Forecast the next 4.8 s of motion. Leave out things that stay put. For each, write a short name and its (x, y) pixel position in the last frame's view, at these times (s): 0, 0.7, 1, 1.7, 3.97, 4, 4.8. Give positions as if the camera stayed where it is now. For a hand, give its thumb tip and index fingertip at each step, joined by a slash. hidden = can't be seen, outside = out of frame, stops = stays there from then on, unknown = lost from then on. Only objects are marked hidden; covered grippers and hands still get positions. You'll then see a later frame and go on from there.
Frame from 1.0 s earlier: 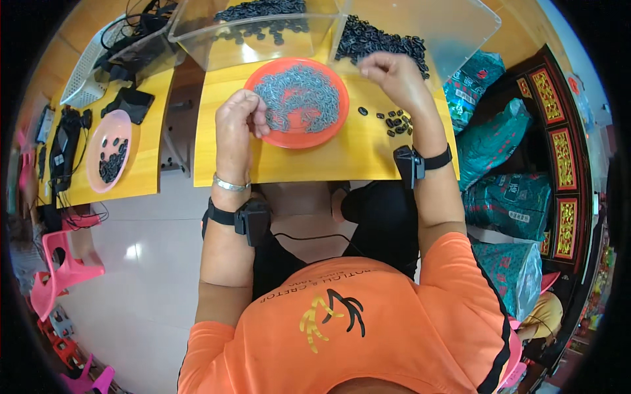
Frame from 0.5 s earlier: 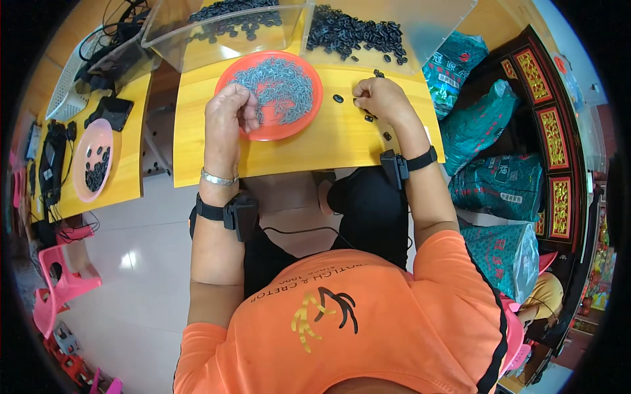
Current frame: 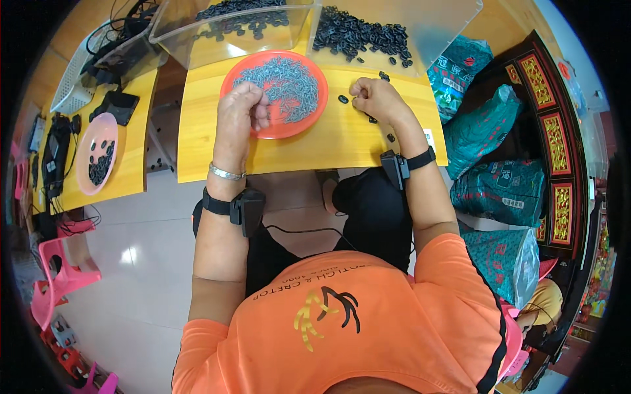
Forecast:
black oval plastic buckle piece: (329, 98) (262, 92) (262, 91) (251, 94) (267, 100) stops
left hand: (256, 91)/(264, 101) (257, 94)/(264, 103) (260, 97)/(263, 104) (252, 102)/(254, 107) (263, 107)/(265, 115) stops
right hand: (354, 100)/(356, 97) (270, 93)/(267, 90) (269, 95)/(265, 93) (286, 97)/(287, 96) (271, 97)/(271, 99) stops

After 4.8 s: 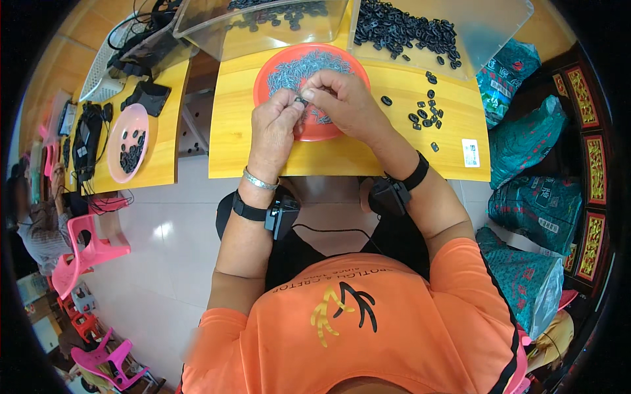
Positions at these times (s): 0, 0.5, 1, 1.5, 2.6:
black oval plastic buckle piece: (300, 99) (290, 94) (288, 93) (299, 99) (283, 95)
black oval plastic cap: (386, 100) (384, 98) (383, 95) (325, 85) (301, 100)
left hand: (298, 104)/(302, 114) (291, 99)/(294, 108) (288, 97)/(290, 105) (296, 101)/(299, 110) (276, 97)/(284, 102)
right hand: (308, 96)/(308, 98) (332, 82)/(332, 79) (388, 98)/(391, 92) (331, 89)/(321, 77) (307, 103)/(301, 94)

